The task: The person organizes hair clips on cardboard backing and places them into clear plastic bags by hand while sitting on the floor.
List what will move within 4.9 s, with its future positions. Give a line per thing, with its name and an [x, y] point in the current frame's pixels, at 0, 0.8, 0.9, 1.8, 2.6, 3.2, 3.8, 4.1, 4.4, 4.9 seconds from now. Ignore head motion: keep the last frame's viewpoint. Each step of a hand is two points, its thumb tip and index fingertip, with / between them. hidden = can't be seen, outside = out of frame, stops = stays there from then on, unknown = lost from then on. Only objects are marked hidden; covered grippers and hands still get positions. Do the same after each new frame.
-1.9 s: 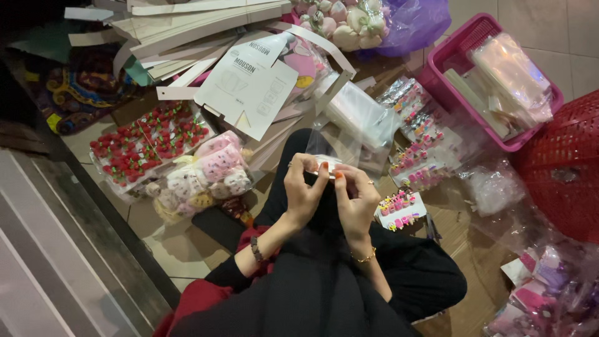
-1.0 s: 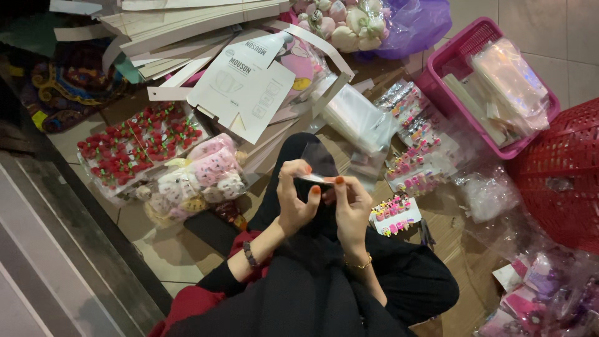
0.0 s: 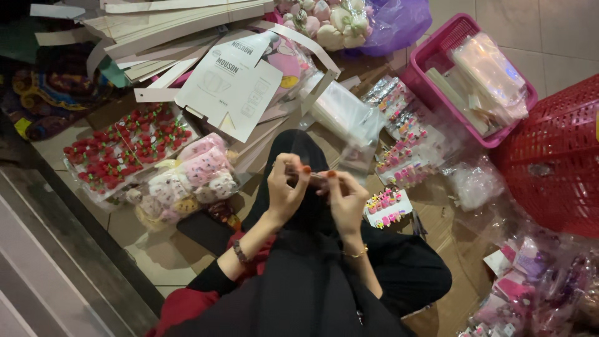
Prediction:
hair clip card in clear bag: [317, 178] [422, 213] [429, 217] [398, 226] [384, 230] [393, 198] [390, 194] [382, 204] [390, 215] [382, 221]
left hand: [311, 166]/[302, 169] [407, 199]/[402, 203] [418, 208]/[411, 211] [420, 178]/[424, 192] [409, 180]/[410, 195] [395, 170]/[395, 182] [396, 177]/[390, 186] [401, 183]/[402, 183] [410, 201]/[400, 201] [403, 201]/[401, 204]
right hand: [331, 169]/[323, 174] [474, 197]/[464, 192] [479, 202]/[470, 196] [445, 200]/[427, 199] [438, 202]/[421, 206] [413, 191]/[410, 188] [399, 192]/[392, 193] [407, 197]/[399, 198] [422, 191]/[411, 194] [406, 196]/[403, 198]

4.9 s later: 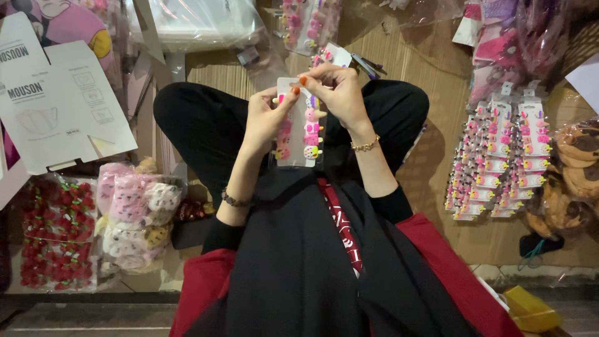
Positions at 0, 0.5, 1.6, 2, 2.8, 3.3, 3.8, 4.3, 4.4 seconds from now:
hair clip card in clear bag: [299, 124] [299, 132] [293, 124] [288, 109] [291, 119] [286, 109] [290, 119] [305, 81] [307, 77]
left hand: [298, 90]/[304, 90] [303, 91]/[299, 76] [272, 81]/[290, 77] [253, 75]/[269, 62] [262, 77]/[285, 67] [293, 88]/[280, 65] [293, 93]/[279, 68] [244, 83]/[277, 91] [272, 96]/[275, 81]
right hand: [301, 78]/[301, 82] [303, 83]/[306, 85] [311, 77]/[303, 76] [308, 80]/[306, 82] [318, 92]/[315, 92] [313, 87]/[311, 89] [311, 81]/[303, 75] [348, 56]/[346, 54] [355, 57]/[354, 53]

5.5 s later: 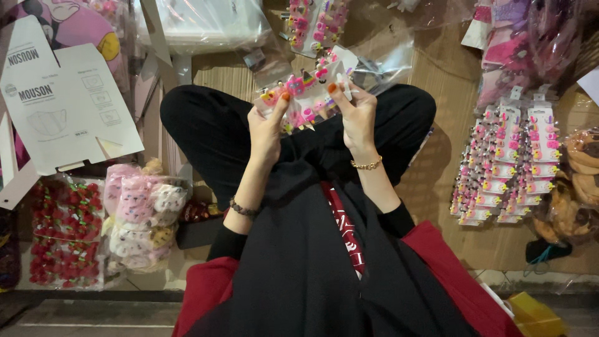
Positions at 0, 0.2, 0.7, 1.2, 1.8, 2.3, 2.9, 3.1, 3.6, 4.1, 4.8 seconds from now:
hair clip card in clear bag: [307, 96] [308, 98] [303, 96] [308, 100] [309, 98] [320, 109] [306, 96] [300, 90] [299, 100] [294, 99] [285, 105]
left hand: [289, 95]/[283, 91] [291, 97]/[287, 97] [281, 96]/[278, 97] [286, 111]/[284, 107] [296, 104]/[300, 97] [309, 122]/[308, 122] [296, 104]/[296, 101] [293, 99]/[289, 101] [291, 110]/[285, 111] [287, 109]/[280, 111] [254, 110]/[263, 106]
right hand: [332, 83]/[336, 90] [330, 85]/[335, 90] [339, 85]/[337, 77] [354, 79]/[347, 82] [317, 93]/[317, 90] [323, 101]/[327, 95] [314, 90]/[319, 88] [306, 92]/[313, 93] [305, 107]/[308, 107] [301, 105]/[304, 104] [311, 67]/[308, 70]

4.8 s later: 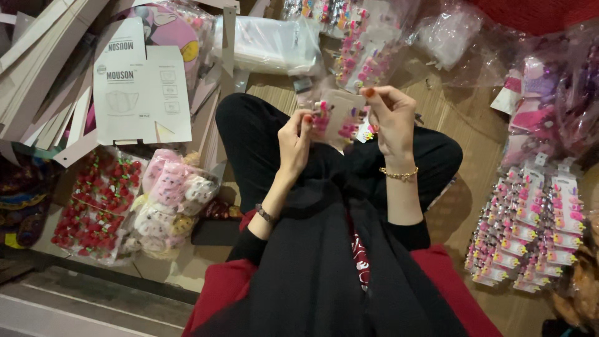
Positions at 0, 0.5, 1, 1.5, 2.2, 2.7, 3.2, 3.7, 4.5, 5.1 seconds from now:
hair clip card in clear bag: [336, 117] [335, 121] [331, 118] [324, 129] [317, 123] [338, 99] [363, 59] [367, 54] [374, 63] [374, 63]
white card of pink hair clips: [363, 129] [363, 129] [363, 129] [363, 129] [363, 129] [363, 129] [363, 129] [363, 129] [388, 102] [402, 105]
left hand: [309, 116]/[316, 116] [312, 109]/[319, 124] [309, 109]/[302, 128] [300, 103]/[305, 127] [292, 100]/[297, 126] [280, 91]/[283, 86] [297, 78]/[295, 71] [294, 60]/[284, 37] [304, 57]/[297, 42] [297, 55]/[288, 44]
right hand: [367, 88]/[363, 91] [355, 78]/[354, 84] [343, 91]/[338, 90] [332, 101]/[329, 101] [322, 128]/[326, 108] [338, 112]/[345, 99] [371, 72]/[381, 53] [368, 70]/[380, 60] [393, 105]/[398, 99] [390, 111]/[403, 104]

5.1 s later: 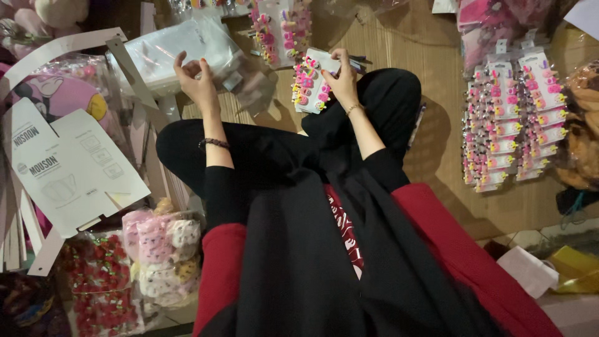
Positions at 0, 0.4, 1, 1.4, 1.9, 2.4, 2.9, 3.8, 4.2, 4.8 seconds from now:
white card of pink hair clips: [314, 81] [326, 85] [325, 131] [326, 134] [326, 130] [328, 130] [331, 121] [326, 127] [318, 124] [320, 123]
clear plastic bag: [213, 58] [236, 72] [274, 101] [292, 130] [292, 131] [293, 133] [292, 136] [287, 140] [283, 139] [281, 137]
left hand: [200, 60]/[185, 52] [220, 67]/[208, 48] [272, 104]/[291, 107] [304, 113]/[304, 114] [302, 111]/[303, 113] [305, 114]/[307, 115] [304, 119]/[305, 123] [301, 127]/[302, 130] [279, 111]/[289, 133] [274, 113]/[283, 97]
right hand: [324, 71]/[333, 59] [336, 72]/[343, 57] [329, 105]/[329, 85] [326, 96]/[326, 88] [331, 92]/[332, 86] [333, 92]/[335, 86] [338, 87]/[339, 81] [329, 92]/[329, 82] [331, 94]/[327, 80] [331, 93]/[333, 81]

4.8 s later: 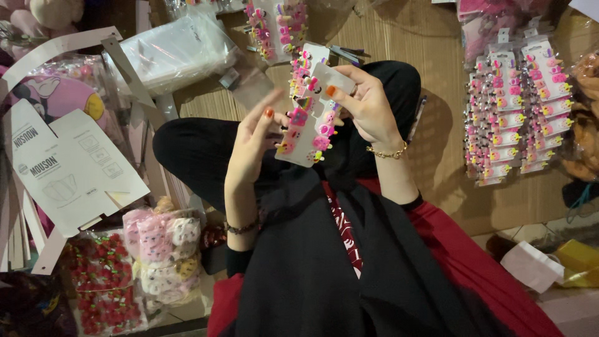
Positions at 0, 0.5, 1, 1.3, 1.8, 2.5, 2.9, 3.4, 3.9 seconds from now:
white card of pink hair clips: [314, 116] [333, 111] [380, 101] [338, 136] [322, 135] [321, 125] [319, 123] [316, 118] [322, 121]
clear plastic bag: [278, 133] [279, 134] [284, 140] [295, 156] [303, 157] [305, 150] [304, 147] [304, 140] [313, 135]
left hand: [271, 108]/[280, 91] [273, 109]/[281, 93] [272, 116]/[287, 116] [289, 155]/[303, 162] [292, 141]/[310, 142] [293, 135]/[314, 121] [292, 129]/[313, 116] [291, 125]/[313, 114] [287, 125]/[309, 111]
right hand: [329, 87]/[330, 74] [346, 98]/[348, 85] [414, 72]/[417, 57] [334, 114]/[330, 104] [310, 105]/[313, 96] [313, 108]/[313, 102] [305, 109]/[308, 103] [342, 89]/[341, 89] [332, 99]/[341, 97]

